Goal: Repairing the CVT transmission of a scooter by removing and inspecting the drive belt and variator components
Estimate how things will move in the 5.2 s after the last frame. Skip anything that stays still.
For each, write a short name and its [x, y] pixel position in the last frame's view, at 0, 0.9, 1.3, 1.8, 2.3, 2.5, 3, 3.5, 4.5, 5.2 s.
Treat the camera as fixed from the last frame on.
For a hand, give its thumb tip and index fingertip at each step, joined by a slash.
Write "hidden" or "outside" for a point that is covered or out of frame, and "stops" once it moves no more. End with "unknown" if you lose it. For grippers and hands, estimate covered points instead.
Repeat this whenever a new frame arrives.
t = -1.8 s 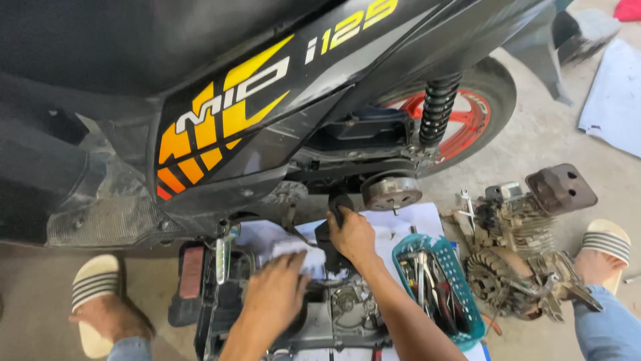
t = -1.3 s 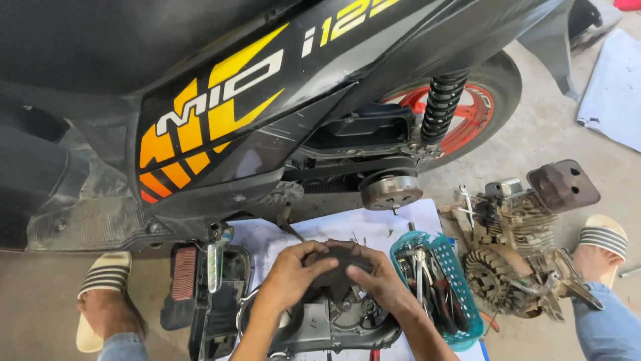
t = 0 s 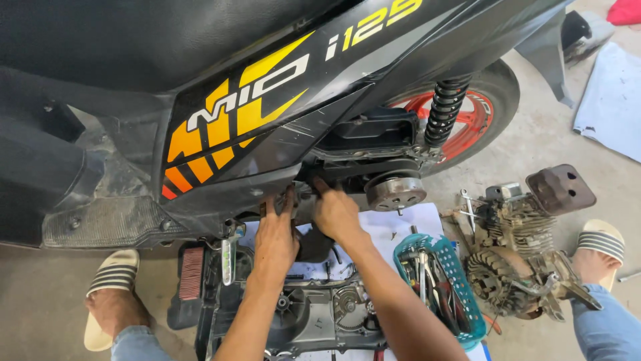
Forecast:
dark grey rag: [314, 243] [342, 248] [329, 249] [342, 226] [425, 197] [412, 182] [422, 181] [409, 181] [331, 201] [333, 208]
finned variator pulley: [290, 195] [295, 196] [296, 194] [292, 193] [292, 196] [288, 197] [284, 188] [276, 197] [285, 186] [287, 191]
black drive belt: [351, 169] [351, 169] [351, 169] [351, 169] [347, 172] [342, 175] [343, 170] [337, 177] [344, 176] [344, 176]
left hand: [294, 231]/[292, 189] [295, 231]/[289, 191] [294, 228]/[284, 197] [291, 226]/[277, 196] [303, 221]/[280, 193] [323, 186]/[268, 186] [293, 173]/[268, 179] [258, 179]/[240, 193] [271, 176]/[280, 189] [272, 177]/[283, 194]
right hand: [321, 202]/[316, 182] [340, 213]/[342, 202] [321, 220]/[320, 218] [417, 202]/[363, 197] [366, 216]/[418, 201] [377, 222]/[412, 187] [376, 210]/[416, 188] [376, 218]/[407, 190] [332, 218]/[327, 211] [336, 223]/[330, 214]

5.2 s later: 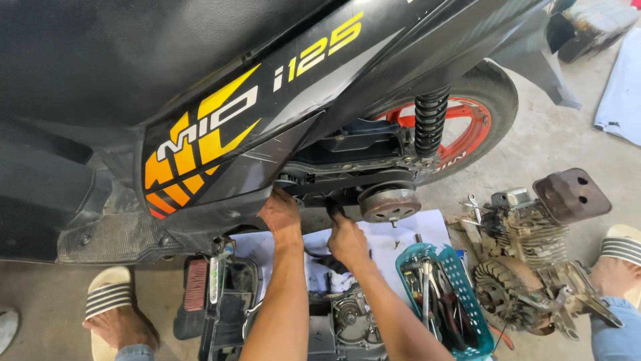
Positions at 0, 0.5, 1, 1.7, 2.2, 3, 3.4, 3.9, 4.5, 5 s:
dark grey rag: [334, 213] [311, 210] [317, 248] [323, 257] [319, 248] [323, 257] [307, 255] [380, 239] [405, 203] [366, 234]
finned variator pulley: [286, 197] [285, 198] [281, 193] [285, 198] [287, 193] [292, 197] [286, 205] [280, 206] [278, 207] [284, 194]
left hand: [270, 183]/[282, 199] [271, 188]/[279, 199] [268, 187]/[277, 199] [271, 192]/[280, 204] [273, 186]/[282, 198] [277, 186]/[283, 196] [309, 202]/[272, 197] [274, 198]/[257, 201] [260, 206]/[245, 210] [302, 195]/[289, 187]
right hand: [336, 228]/[331, 219] [308, 223]/[306, 227] [328, 228]/[325, 222] [327, 215]/[328, 216] [320, 218]/[324, 212] [309, 218]/[307, 221] [313, 242]/[309, 235] [422, 176]/[396, 199] [365, 216]/[397, 208] [431, 188]/[381, 207]

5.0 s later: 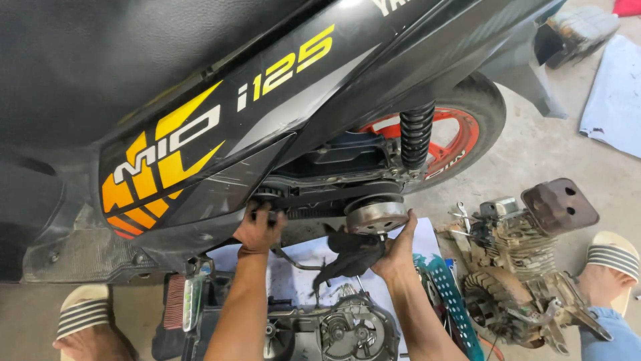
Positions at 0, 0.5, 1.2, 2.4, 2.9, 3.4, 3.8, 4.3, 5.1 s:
dark grey rag: [351, 253] [398, 220] [334, 254] [326, 230] [320, 268] [304, 255] [304, 268] [303, 271] [308, 268]
left hand: [285, 211]/[271, 203] [241, 210]/[251, 206] [285, 216]/[268, 213] [269, 193]/[264, 192] [246, 199]/[257, 210] [244, 195]/[259, 209] [248, 200]/[261, 215] [244, 200]/[258, 216] [242, 201]/[259, 218]
right hand: [416, 206]/[366, 223] [338, 224]/[383, 214] [411, 214]/[361, 228] [319, 241]/[320, 234] [323, 230]/[327, 228] [309, 241]/[312, 237] [310, 227]/[309, 224] [313, 258]/[312, 255] [315, 235]/[315, 228]

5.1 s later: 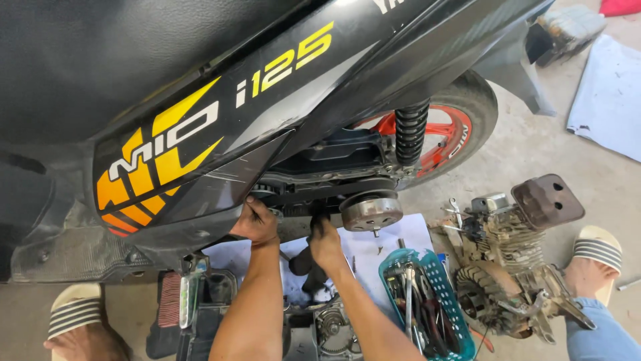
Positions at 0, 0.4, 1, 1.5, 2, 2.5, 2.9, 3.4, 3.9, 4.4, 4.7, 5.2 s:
dark grey rag: [309, 261] [317, 248] [322, 262] [310, 259] [300, 248] [315, 273] [304, 251] [308, 254] [307, 262] [302, 261] [298, 264] [299, 227]
left hand: [244, 195]/[260, 211] [257, 195]/[258, 196] [257, 193]/[260, 192] [252, 193]/[256, 193] [252, 189]/[260, 194] [260, 198]/[248, 188] [252, 186]/[263, 197] [256, 190]/[262, 196] [268, 199]/[273, 208] [261, 188]/[263, 193] [255, 192]/[264, 197] [253, 192]/[262, 199]
right hand: [316, 228]/[315, 221] [323, 243]/[323, 232] [325, 241]/[331, 223] [313, 225]/[317, 214] [299, 235]/[303, 226] [311, 286]/[321, 267] [299, 228]/[305, 225] [299, 228]/[304, 226] [297, 241]/[306, 230] [296, 234]/[296, 231] [291, 236]/[295, 227] [303, 244]/[302, 233]

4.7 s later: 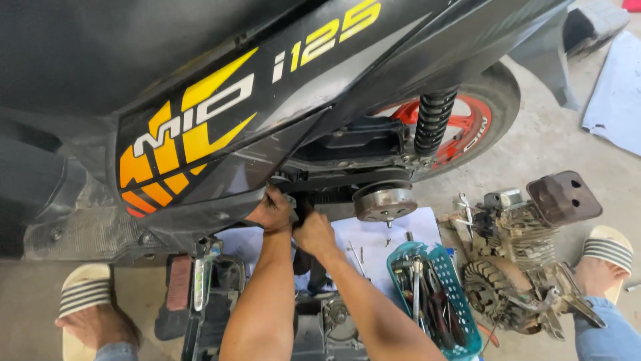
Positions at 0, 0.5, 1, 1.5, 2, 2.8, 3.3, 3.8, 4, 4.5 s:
dark grey rag: [304, 256] [306, 219] [315, 244] [312, 219] [320, 261] [316, 262] [321, 257] [313, 251] [312, 240] [309, 249]
right hand: [298, 227]/[302, 219] [309, 236]/[309, 226] [317, 223]/[320, 224] [313, 237]/[315, 228] [304, 228]/[304, 213] [331, 229]/[331, 222] [313, 231]/[316, 218] [319, 218]/[324, 211] [321, 207]/[320, 209] [310, 231]/[308, 229]

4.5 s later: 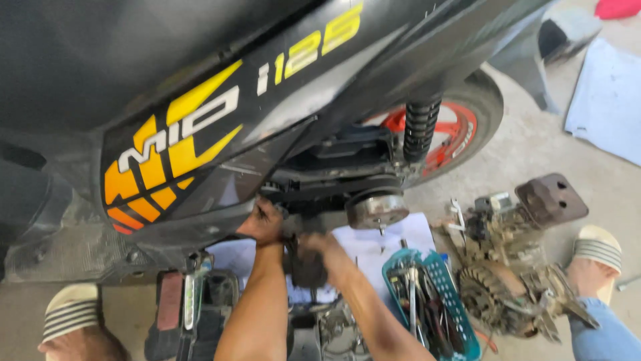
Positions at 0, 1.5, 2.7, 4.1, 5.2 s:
dark grey rag: [306, 261] [322, 265] [320, 268] [303, 219] [398, 222]
finned variator pulley: [273, 207] [275, 209] [276, 209] [266, 199] [267, 194]
scooter wheel with red rim: [441, 131] [441, 131] [441, 131] [441, 131] [450, 148]
left hand: [261, 199]/[262, 206] [255, 192]/[265, 198] [263, 201]/[248, 188] [265, 195]/[252, 207] [273, 192]/[244, 196]
right hand: [306, 242]/[304, 241] [318, 204]/[318, 216] [329, 213]/[321, 224] [309, 235]/[305, 238] [346, 236]/[401, 226]

